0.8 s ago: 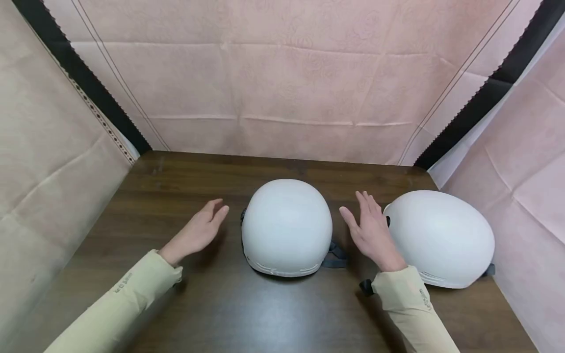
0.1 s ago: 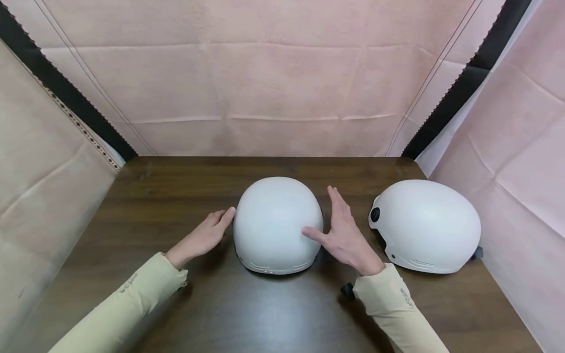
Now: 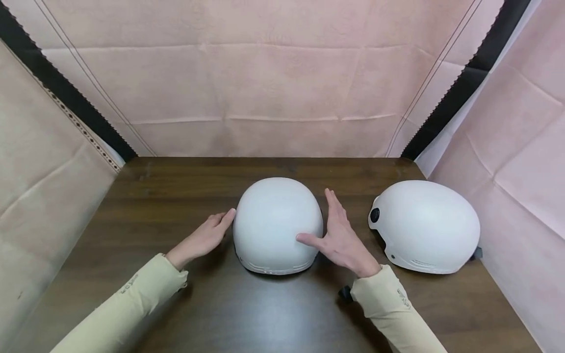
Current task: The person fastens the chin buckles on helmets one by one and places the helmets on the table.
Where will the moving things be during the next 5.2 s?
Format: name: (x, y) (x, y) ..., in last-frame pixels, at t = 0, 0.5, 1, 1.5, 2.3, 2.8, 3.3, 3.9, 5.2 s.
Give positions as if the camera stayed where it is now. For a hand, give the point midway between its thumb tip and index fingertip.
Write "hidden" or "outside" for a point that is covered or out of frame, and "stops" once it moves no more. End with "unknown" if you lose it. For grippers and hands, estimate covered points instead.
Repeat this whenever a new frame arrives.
white helmet with chin strap: (278, 227) (278, 227) (278, 227) (276, 226) (278, 225) (278, 219) (280, 215) (281, 211) (281, 206)
left hand: (228, 212) (234, 220) (233, 219) (236, 212) (242, 218) (243, 213) (234, 205) (229, 201) (233, 192)
right hand: (311, 211) (305, 215) (298, 219) (298, 219) (299, 218) (301, 216) (307, 213) (314, 213) (318, 216)

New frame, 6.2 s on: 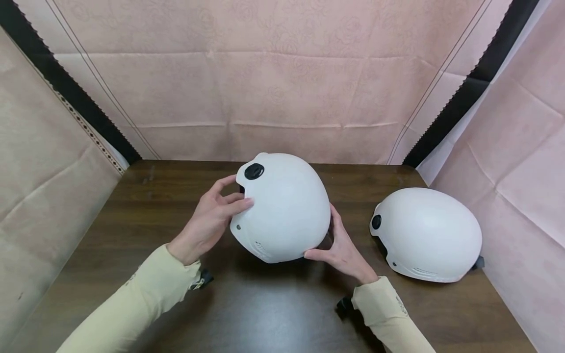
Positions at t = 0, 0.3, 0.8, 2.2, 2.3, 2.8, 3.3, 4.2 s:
left hand: (244, 188) (246, 184) (248, 181) (257, 186) (258, 186) (261, 195) (266, 204) (288, 223)
right hand: (314, 225) (313, 225) (311, 226) (312, 200) (310, 196) (300, 186) (294, 185) (299, 186)

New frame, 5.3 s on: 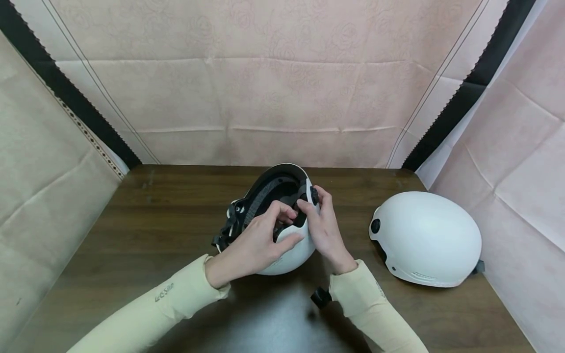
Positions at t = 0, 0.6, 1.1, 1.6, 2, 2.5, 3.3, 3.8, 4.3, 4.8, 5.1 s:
left hand: (295, 226) (233, 188) (230, 203) (231, 201) (234, 199) (235, 208) (232, 210) (223, 212) (218, 239) (231, 254) (232, 255)
right hand: (306, 192) (319, 192) (322, 192) (322, 193) (324, 198) (324, 200) (321, 205) (330, 198) (319, 188) (293, 199) (288, 216)

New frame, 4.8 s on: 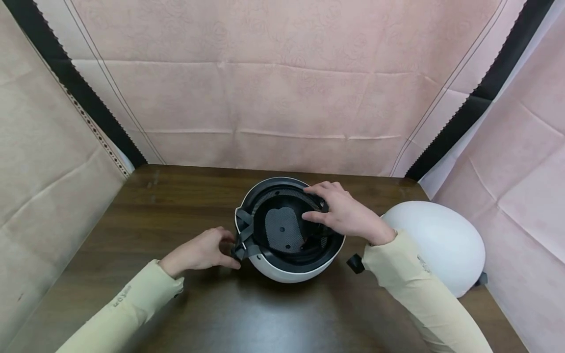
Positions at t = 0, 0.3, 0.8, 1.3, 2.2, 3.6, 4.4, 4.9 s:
left hand: (237, 256) (238, 258) (210, 230) (197, 203) (182, 195) (219, 184) (234, 191) (246, 189)
right hand: (302, 204) (296, 221) (299, 237) (305, 245) (299, 233) (304, 200) stops

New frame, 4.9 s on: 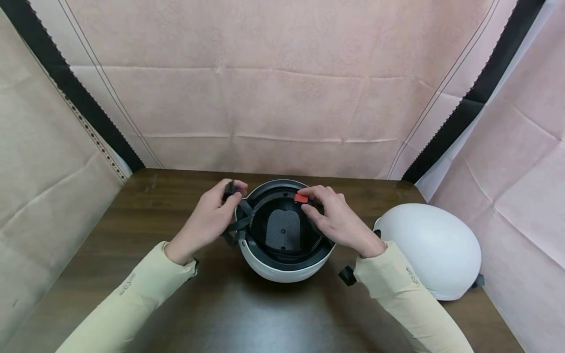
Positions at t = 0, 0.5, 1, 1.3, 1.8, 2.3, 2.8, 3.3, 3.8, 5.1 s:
left hand: (242, 192) (268, 208) (281, 208) (282, 208) (282, 211) (282, 209) (283, 214) (287, 216) (287, 216) (254, 207)
right hand: (298, 202) (298, 204) (295, 208) (295, 209) (293, 210) (292, 210) (292, 214) (292, 217) (292, 215) (295, 238)

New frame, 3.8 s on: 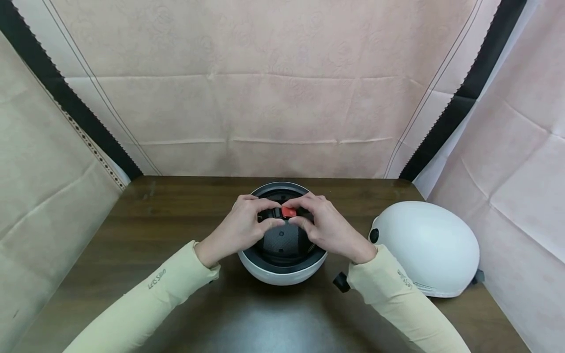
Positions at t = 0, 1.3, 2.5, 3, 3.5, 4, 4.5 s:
white helmet with chin strap: (282, 233) (283, 234) (284, 234) (285, 233) (288, 232) (286, 230) (279, 220)
left hand: (282, 217) (249, 210) (236, 208) (238, 211) (241, 212) (239, 210) (232, 212)
right hand: (286, 216) (291, 239) (246, 245) (245, 251) (250, 247) (252, 240) (256, 229)

